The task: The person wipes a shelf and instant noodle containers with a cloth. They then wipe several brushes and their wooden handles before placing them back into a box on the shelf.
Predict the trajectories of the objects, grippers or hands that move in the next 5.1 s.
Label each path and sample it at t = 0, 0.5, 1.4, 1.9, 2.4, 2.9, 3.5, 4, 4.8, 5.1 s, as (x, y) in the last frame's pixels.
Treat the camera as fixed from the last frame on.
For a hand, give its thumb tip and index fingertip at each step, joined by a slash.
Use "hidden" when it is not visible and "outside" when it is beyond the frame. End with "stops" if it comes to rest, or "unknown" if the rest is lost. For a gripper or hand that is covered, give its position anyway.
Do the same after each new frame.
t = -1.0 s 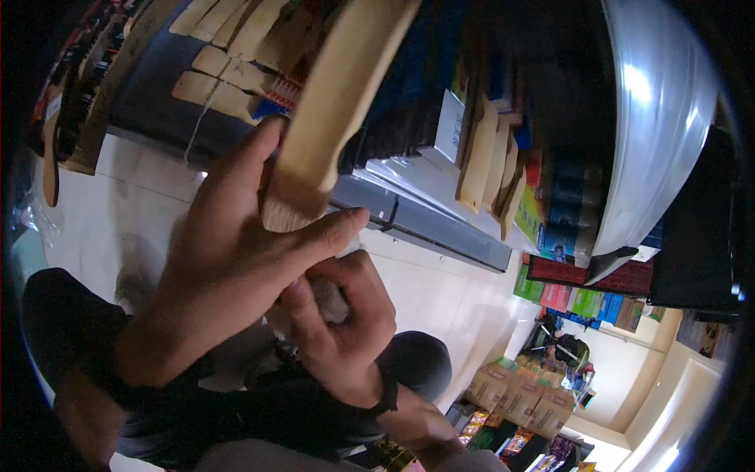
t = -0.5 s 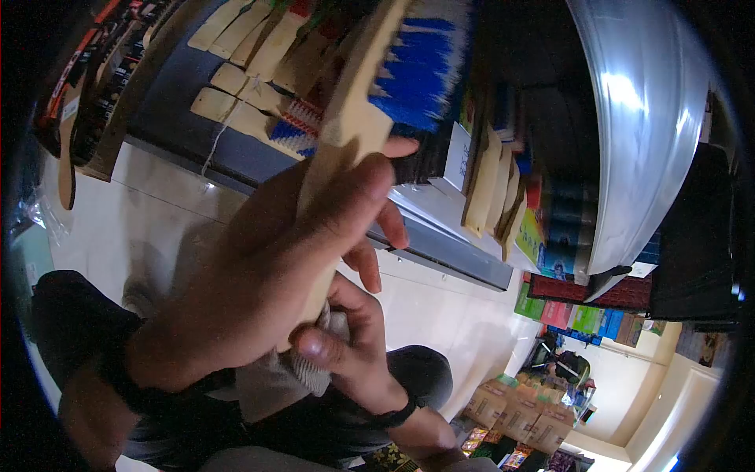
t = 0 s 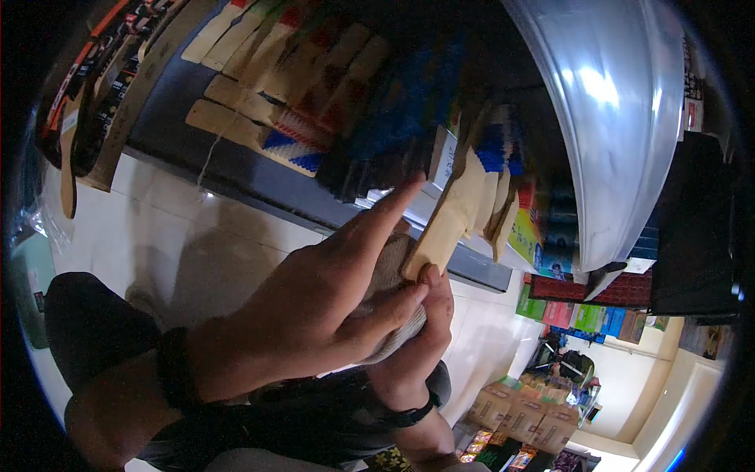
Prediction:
wooden brush with blue and white bristles: (462, 189) (450, 168) (454, 139) (453, 171) stops
grey-white cloth: (389, 295) (400, 299) (396, 248) (337, 284) (327, 301) (274, 334) (264, 323) (312, 165) (363, 194) (270, 279)
wooden brush with red and white bristles: (271, 47) (271, 47) (271, 47) (271, 47) (271, 47) hidden hidden (293, 119) (335, 171) (298, 206)
left hand: (418, 300)/(408, 191) (408, 299)/(431, 210) (406, 217)/(411, 159) (335, 180)/(323, 141) (284, 196)/(282, 148) (289, 125)/(277, 70) (247, 35)/(254, 15) (237, 203)/(235, 98) (295, 254)/(301, 176) (268, 254)/(282, 167)
right hand: (429, 275)/(411, 254) (447, 256)/(423, 246) (448, 228)/(418, 212) (436, 250)/(388, 228) (418, 249)/(367, 233) (355, 242)/(321, 232) (364, 223)/(333, 213) (318, 193)/(327, 164) (334, 217)/(375, 166) (337, 211)/(331, 197)

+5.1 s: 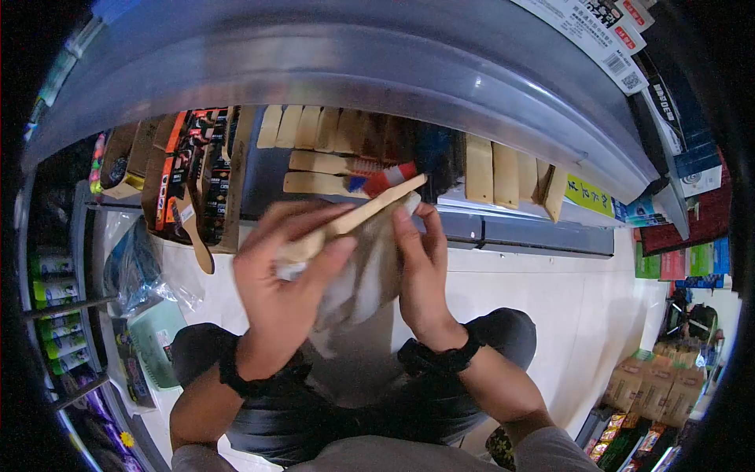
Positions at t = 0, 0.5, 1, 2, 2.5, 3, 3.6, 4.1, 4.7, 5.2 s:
grey-white cloth: (363, 269) (341, 337) (372, 309) (345, 226) hidden hidden (358, 249) (380, 245) (387, 237) (386, 242)
wooden brush with red and white bristles: (354, 217) (265, 257) (294, 237) (338, 124) (339, 135) (344, 135) hidden hidden hidden hidden
left hand: (343, 240)/(340, 202) (176, 163)/(215, 174) (254, 165)/(268, 157) (329, 134)/(329, 125) (345, 145)/(337, 126) (348, 146)/(339, 123) (349, 141)/(346, 133) (386, 146)/(382, 148) (402, 151)/(395, 150) (402, 154)/(395, 154)
right hand: (391, 217)/(391, 210) (336, 271)/(317, 284) (321, 281)/(317, 289) (338, 130)/(342, 140) (353, 145)/(351, 139) (357, 146)/(356, 137) (364, 156)/(368, 146) (395, 152)/(393, 153) (402, 157)/(392, 160) (398, 155)/(394, 154)

